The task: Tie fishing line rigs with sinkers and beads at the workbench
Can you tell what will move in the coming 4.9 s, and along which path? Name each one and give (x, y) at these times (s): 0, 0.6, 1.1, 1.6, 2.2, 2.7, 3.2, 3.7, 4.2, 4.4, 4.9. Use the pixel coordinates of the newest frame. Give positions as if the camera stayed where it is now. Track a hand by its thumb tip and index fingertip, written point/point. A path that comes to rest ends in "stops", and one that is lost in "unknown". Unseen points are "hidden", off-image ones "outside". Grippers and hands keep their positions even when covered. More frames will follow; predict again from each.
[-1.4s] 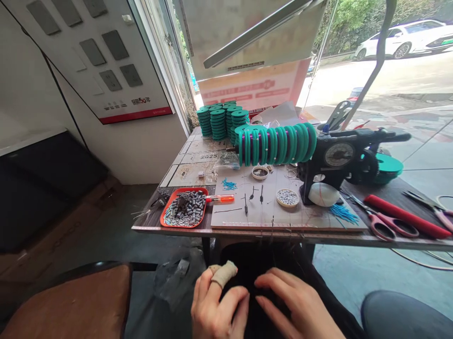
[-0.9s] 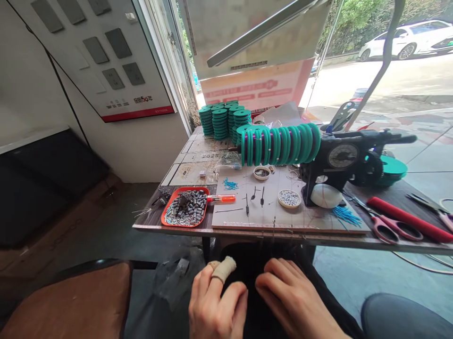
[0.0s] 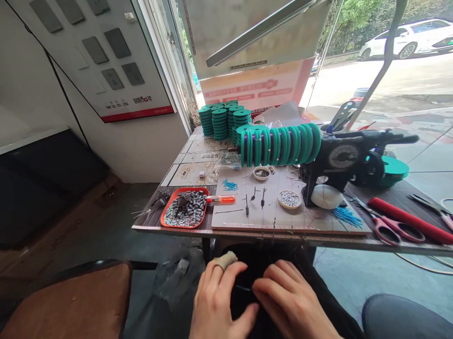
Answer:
left hand: (249, 292)/(246, 275) (242, 285)/(244, 303) (245, 290)/(245, 301) (243, 293)/(244, 298) (242, 293)/(244, 301) (243, 291)/(242, 307) (248, 297)/(247, 303) stops
right hand: (261, 286)/(257, 295) (262, 289)/(256, 299) (258, 291)/(256, 300) (256, 291)/(256, 305) (257, 290)/(256, 304) (255, 293)/(257, 305) stops

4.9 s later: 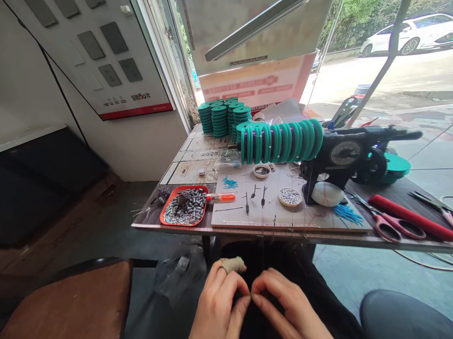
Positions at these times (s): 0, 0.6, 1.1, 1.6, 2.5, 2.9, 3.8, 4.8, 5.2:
fishing line rig with black beads: (263, 202) (262, 202) (262, 210) (255, 213) (258, 194) (256, 194) (259, 198) (255, 204) (257, 201)
left hand: (247, 293)/(246, 301) (253, 298)/(249, 286) (247, 299)/(244, 286) (258, 300)/(255, 298) (227, 282)/(227, 282) (241, 281)/(239, 286) (251, 293)/(251, 293) (254, 293)/(251, 297) (249, 292)/(249, 299)
right hand: (254, 291)/(258, 304) (255, 289)/(257, 302) (255, 289)/(254, 300) (252, 290)/(250, 297) (269, 254)/(268, 260) (276, 202)/(275, 205) (276, 292)/(273, 297) (256, 289)/(254, 299) (254, 291)/(252, 300)

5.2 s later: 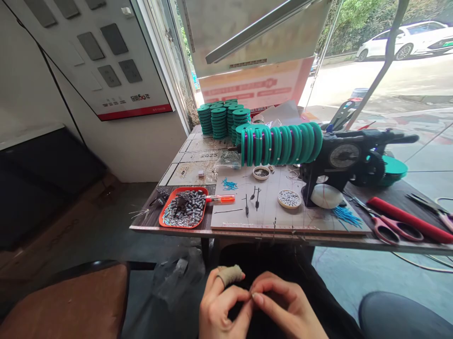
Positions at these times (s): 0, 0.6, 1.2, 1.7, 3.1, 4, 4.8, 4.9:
left hand: (250, 295)/(249, 303) (244, 298)/(248, 309) (256, 307)/(257, 306) (254, 307)/(254, 315) (259, 303)/(255, 307) (257, 302)/(252, 310) (253, 306)/(251, 313) (254, 306)/(251, 304)
right hand: (254, 295)/(252, 304) (253, 300)/(250, 310) (257, 295)/(255, 306) (257, 302)/(256, 314) (256, 297)/(253, 304) (256, 299)/(257, 309) (257, 301)/(262, 315) (257, 300)/(260, 312)

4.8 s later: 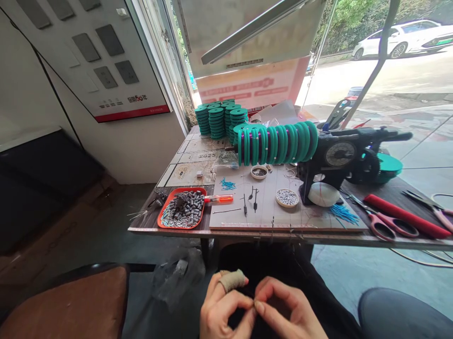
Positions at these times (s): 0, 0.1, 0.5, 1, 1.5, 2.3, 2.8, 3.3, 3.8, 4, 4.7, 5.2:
fishing line rig with black beads: (255, 205) (262, 205) (253, 206) (251, 203) (253, 202) (255, 204) (253, 199) (253, 194) (256, 203) (254, 200) stops
small blue tube: hidden hidden hidden (255, 302) (250, 291) hidden hidden hidden hidden hidden hidden hidden
left hand: (252, 305)/(250, 312) (253, 306)/(250, 304) (246, 303)/(248, 306) (241, 298)/(245, 303) (242, 289)/(242, 297) (239, 291)/(244, 296) (246, 293)/(248, 297) (246, 288)/(247, 293) (245, 296)/(244, 299) (245, 296)/(244, 297) (241, 294)/(248, 299) (240, 294)/(247, 298)
right hand: (256, 300)/(261, 314) (256, 299)/(259, 311) (254, 298)/(250, 306) (264, 284)/(263, 293) (261, 300)/(255, 296) (263, 293)/(262, 302) (274, 203)/(273, 208) (288, 235)/(285, 236) (254, 295)/(254, 304) (256, 294)/(254, 304) (261, 294)/(257, 303) (262, 293)/(257, 302)

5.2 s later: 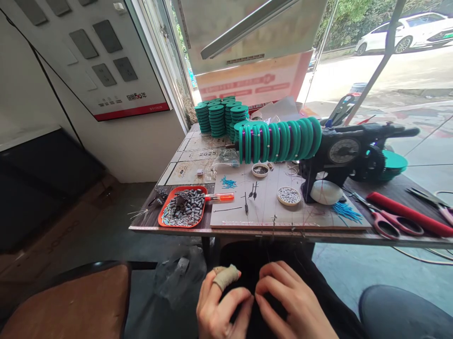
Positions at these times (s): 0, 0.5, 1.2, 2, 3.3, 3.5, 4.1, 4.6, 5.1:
fishing line rig with black beads: (255, 195) (257, 195) (258, 194) (257, 195) (255, 193) (257, 197) (257, 200) (257, 200) (259, 204)
left hand: (242, 293)/(249, 297) (241, 292)/(248, 296) (242, 292)/(249, 293) (236, 287)/(242, 293) (238, 280)/(245, 288) (238, 283)/(244, 292) (241, 288)/(243, 309) (247, 293)/(245, 301) (249, 299)/(247, 304)
right hand: (263, 291)/(259, 301) (262, 291)/(257, 300) (261, 291)/(257, 302) (258, 278)/(252, 287) (263, 282)/(253, 275) (253, 284)/(250, 288) (259, 291)/(253, 297) (256, 292)/(252, 303) (254, 295)/(250, 298)

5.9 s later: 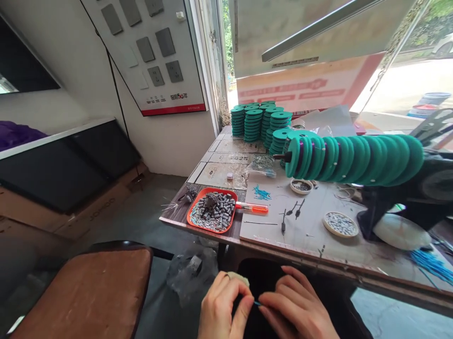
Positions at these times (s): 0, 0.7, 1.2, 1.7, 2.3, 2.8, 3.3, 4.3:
small blue tube: (256, 303) (254, 263) (263, 268) (268, 278) (263, 277) (264, 272) (268, 267) (265, 265)
small metal sinker: hidden hidden (233, 242) (252, 267) (258, 273) (258, 268) hidden hidden
left hand: (253, 294)/(249, 305) (211, 221)/(212, 227) (234, 236)/(228, 245) (258, 272)/(248, 265) (256, 272)/(257, 277) (258, 269)/(251, 265) unknown
right hand: (268, 295)/(266, 305) (264, 260)/(259, 266) (269, 268)/(269, 270) (276, 281)/(276, 285) (271, 282)/(272, 289) (272, 275)/(271, 288) (273, 272)/(268, 282) (277, 267)/(272, 269)

